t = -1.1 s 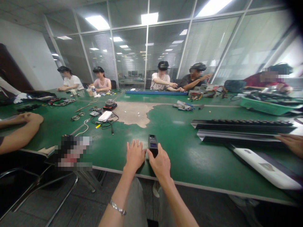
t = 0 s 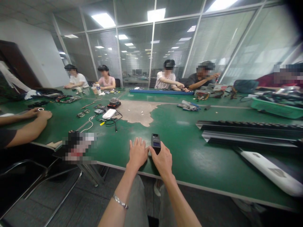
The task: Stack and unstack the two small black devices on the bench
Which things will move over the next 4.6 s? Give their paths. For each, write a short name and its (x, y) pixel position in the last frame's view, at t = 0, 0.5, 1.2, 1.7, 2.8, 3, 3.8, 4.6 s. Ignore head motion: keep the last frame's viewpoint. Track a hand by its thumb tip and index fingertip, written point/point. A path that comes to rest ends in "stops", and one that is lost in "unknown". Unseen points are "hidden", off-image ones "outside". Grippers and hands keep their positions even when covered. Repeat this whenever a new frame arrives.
black plastic device casing: (156, 143) (161, 136) (168, 144) (169, 144) (169, 144) (168, 144) (157, 137) (156, 142)
right hand: (152, 147)/(158, 142) (158, 141)/(163, 135) (166, 149)/(172, 144) (166, 150)/(175, 143) (167, 150)/(176, 142) (166, 150)/(175, 143) (155, 141)/(162, 135) (153, 147)/(162, 140)

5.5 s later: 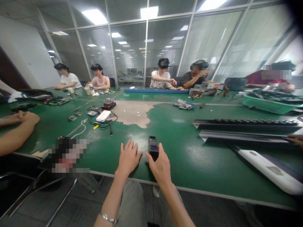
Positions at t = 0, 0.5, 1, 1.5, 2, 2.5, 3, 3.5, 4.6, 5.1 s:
black plastic device casing: (153, 146) (153, 146) (152, 145) (164, 137) (170, 148) (172, 148) (170, 147) (155, 142) (153, 147) (153, 146)
right hand: (149, 152)/(160, 143) (148, 150)/(160, 144) (148, 149)/(157, 143) (161, 143)/(170, 136) (166, 153)/(175, 147) (167, 153)/(180, 145) (167, 152)/(176, 145) (151, 145)/(161, 138) (147, 151)/(160, 142) (150, 153)/(158, 144)

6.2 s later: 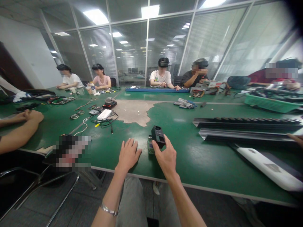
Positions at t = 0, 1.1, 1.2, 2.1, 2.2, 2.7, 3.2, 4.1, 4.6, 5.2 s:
black plastic device casing: (158, 136) (168, 144) (168, 144) (166, 142) (161, 139) (154, 140) (152, 140) (152, 144) (151, 143) (163, 137)
right hand: (155, 142)/(163, 134) (164, 150)/(175, 142) (164, 150)/(176, 142) (164, 147)/(171, 140) (160, 145)/(166, 138) (150, 144)/(158, 138) (148, 144)/(158, 138) (148, 148)/(158, 141) (148, 147)/(154, 140) (160, 142)/(169, 134)

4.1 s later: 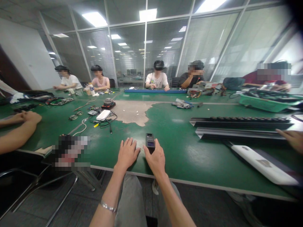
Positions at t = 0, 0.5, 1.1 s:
black plastic device casing: (150, 143) (149, 141) (161, 135)
right hand: (146, 146)/(156, 139) (146, 145)/(152, 139) (158, 140)/(166, 133)

